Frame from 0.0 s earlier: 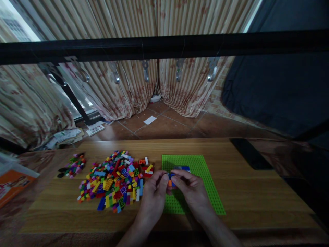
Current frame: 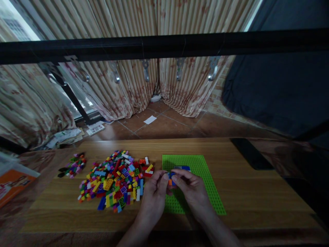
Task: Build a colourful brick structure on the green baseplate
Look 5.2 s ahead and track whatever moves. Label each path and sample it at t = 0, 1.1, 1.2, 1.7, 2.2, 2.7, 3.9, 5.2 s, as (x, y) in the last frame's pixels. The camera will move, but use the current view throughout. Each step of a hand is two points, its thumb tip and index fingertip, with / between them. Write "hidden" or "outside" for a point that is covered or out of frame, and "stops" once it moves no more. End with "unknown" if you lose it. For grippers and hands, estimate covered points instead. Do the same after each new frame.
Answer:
dark blue brick: (172, 178) (197, 170) (198, 173) (198, 177) (193, 181) (191, 181) stops
left hand: (170, 174)/(171, 176) (136, 171)/(137, 176) (134, 174)/(133, 179) (134, 175)/(132, 177) (173, 190)/(176, 185) (178, 196)/(182, 186) (178, 197)/(182, 185) (189, 201)/(193, 185)
right hand: (173, 176)/(172, 171) (200, 166)/(197, 163) (198, 170)/(196, 166) (197, 178)/(191, 171) (192, 178)/(189, 175) (193, 179)/(191, 176) (189, 184)/(188, 178) (193, 177)/(192, 180)

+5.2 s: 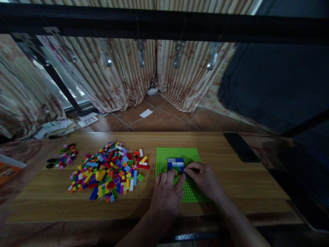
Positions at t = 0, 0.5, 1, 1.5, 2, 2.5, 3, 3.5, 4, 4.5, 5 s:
left hand: (181, 191)/(185, 176) (184, 191)/(185, 176) (184, 189)/(185, 176) (181, 186)/(184, 176) (168, 175)/(172, 164) (136, 156)/(138, 147) (122, 152)/(125, 148) (119, 153)/(123, 147) (113, 152)/(117, 147) (119, 160)/(127, 155) (130, 169)/(139, 166)
right hand: (185, 169)/(184, 172) (185, 168)/(184, 171) (184, 168)/(184, 171) (183, 169)/(184, 171) (190, 161)/(188, 164) (182, 176)/(176, 160) (181, 172)/(178, 158) (145, 183)/(138, 178) (143, 182)/(135, 176) (145, 180)/(137, 174) (146, 181)/(139, 178)

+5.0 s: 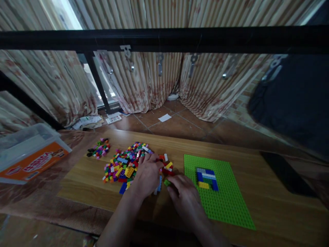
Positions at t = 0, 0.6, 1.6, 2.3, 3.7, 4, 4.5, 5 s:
small orange brick: hidden hidden (178, 175) (173, 167) (214, 186) stops
left hand: (158, 171)/(166, 169) (159, 167)/(163, 169) (180, 178)/(183, 181) (173, 169)/(178, 166) (201, 194)/(208, 185) (203, 198)/(212, 187) (202, 198)/(212, 186) (201, 198)/(211, 185)
right hand: (172, 187)/(166, 182) (174, 187)/(168, 184) (183, 177)/(178, 175) (178, 181)/(173, 181) (216, 188)/(212, 182) stops

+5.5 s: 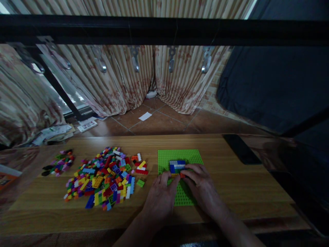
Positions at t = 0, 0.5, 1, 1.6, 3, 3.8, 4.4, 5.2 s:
left hand: (172, 191)/(180, 177) (173, 191)/(179, 176) (172, 191)/(179, 175) (173, 191)/(179, 175) (173, 191)/(179, 176) (173, 191)/(179, 176) (177, 192)/(179, 178) (179, 188)/(180, 177)

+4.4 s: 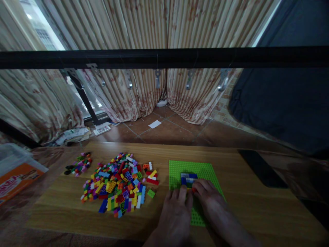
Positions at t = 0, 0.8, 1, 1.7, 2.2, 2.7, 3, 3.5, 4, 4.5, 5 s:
left hand: (189, 208)/(191, 192) (191, 203)/(192, 191) (194, 208)/(192, 192) (188, 205)/(191, 192) (191, 210)/(191, 193) (192, 210)/(192, 192) (185, 208)/(192, 192) (183, 208)/(195, 192) (188, 208)/(196, 193) (192, 203)/(196, 193) (175, 197)/(183, 183)
right hand: (195, 189)/(191, 190) (195, 193)/(191, 190) (196, 193)/(191, 190) (195, 191)/(190, 192) (197, 193)/(189, 192) (194, 191)/(191, 193) (196, 192)/(194, 193) (210, 185)/(207, 187) (205, 187)/(200, 187) (202, 185)/(196, 184) (206, 179)/(204, 178)

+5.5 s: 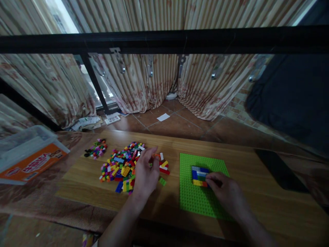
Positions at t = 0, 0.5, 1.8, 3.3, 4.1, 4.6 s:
lime green brick: (162, 181) (162, 181) (196, 167) (194, 169) stops
left hand: (157, 156)/(159, 148) (146, 150)/(146, 146) (180, 175)/(185, 171) (176, 175)/(182, 170) (171, 170)/(176, 165) (132, 155)/(136, 154)
right hand: (207, 178)/(205, 180) (167, 187)/(162, 179) (198, 169)/(192, 164) (196, 171)/(194, 168) (199, 169)/(198, 162) (206, 169)/(205, 166)

